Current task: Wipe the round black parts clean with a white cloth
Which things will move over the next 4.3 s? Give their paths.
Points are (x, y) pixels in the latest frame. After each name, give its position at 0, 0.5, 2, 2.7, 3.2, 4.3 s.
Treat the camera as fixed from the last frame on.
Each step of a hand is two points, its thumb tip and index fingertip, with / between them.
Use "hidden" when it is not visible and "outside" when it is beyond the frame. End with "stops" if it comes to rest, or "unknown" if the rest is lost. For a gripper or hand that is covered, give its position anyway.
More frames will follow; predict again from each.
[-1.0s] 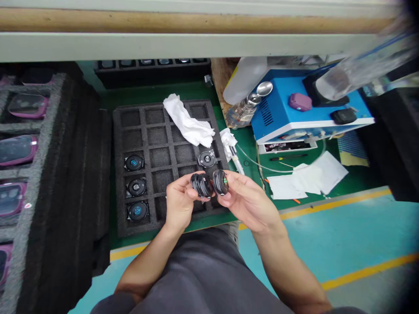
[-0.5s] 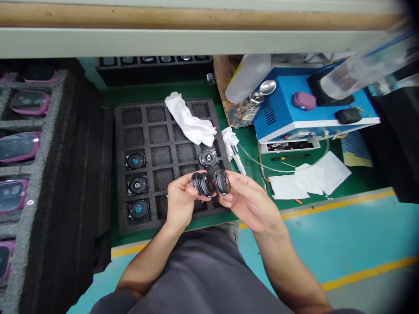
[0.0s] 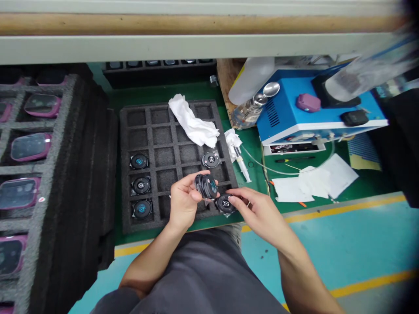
stack of round black parts: (206, 186) (210, 190) (215, 187) (218, 180) (233, 206) (234, 229)
left hand: (198, 198)/(210, 174) (199, 202)/(214, 179) (219, 205)/(211, 187) (221, 199)/(211, 179) (237, 225)/(225, 184) (249, 269)/(225, 208)
right hand: (232, 196)/(225, 195) (204, 201)/(202, 170) (208, 200)/(215, 166) (210, 193)/(227, 164) (221, 214)/(237, 180) (221, 233)/(231, 197)

